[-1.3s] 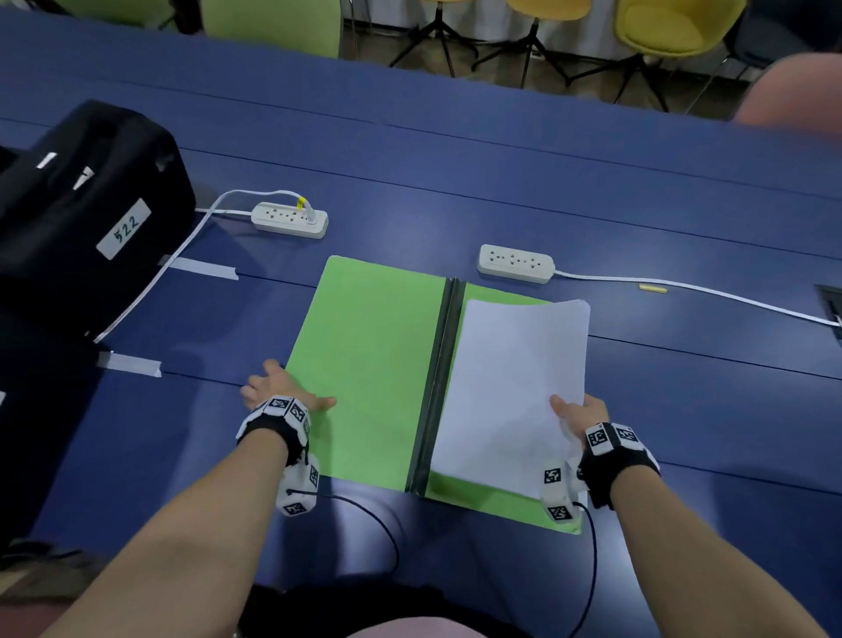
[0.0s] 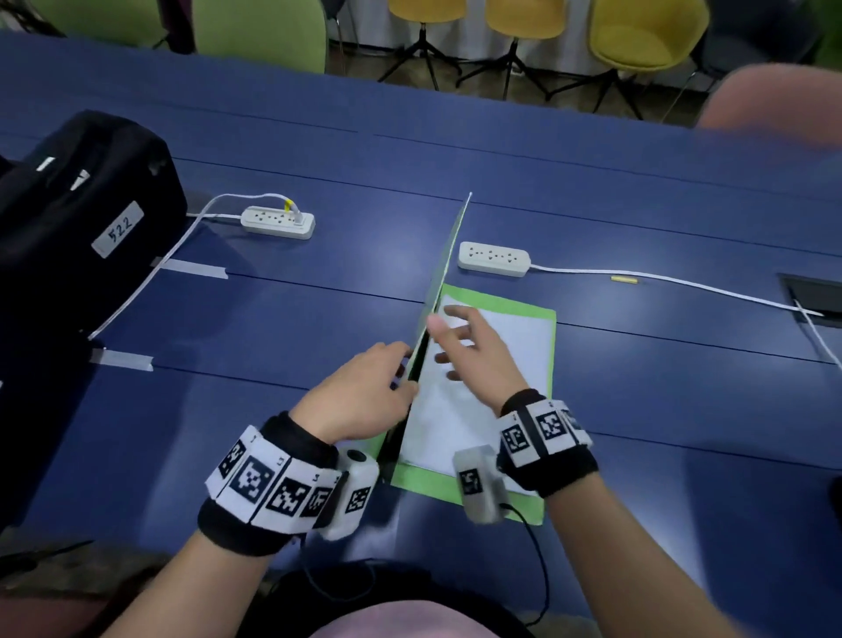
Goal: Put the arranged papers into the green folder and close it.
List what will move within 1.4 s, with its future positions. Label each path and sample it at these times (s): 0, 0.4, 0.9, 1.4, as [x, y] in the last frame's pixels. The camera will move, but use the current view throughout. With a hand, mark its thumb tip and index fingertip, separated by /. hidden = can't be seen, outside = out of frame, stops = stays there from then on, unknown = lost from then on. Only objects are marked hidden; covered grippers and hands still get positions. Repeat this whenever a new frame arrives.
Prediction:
green folder: [441, 375] [488, 391] [473, 390] [397, 404]
left hand: [415, 376]/[422, 359] [389, 380]/[389, 388] [414, 402]/[401, 388] [317, 417]/[315, 424]
right hand: [433, 321]/[443, 314] [538, 405]/[551, 399] [518, 424]/[539, 429] [452, 431]/[468, 426]

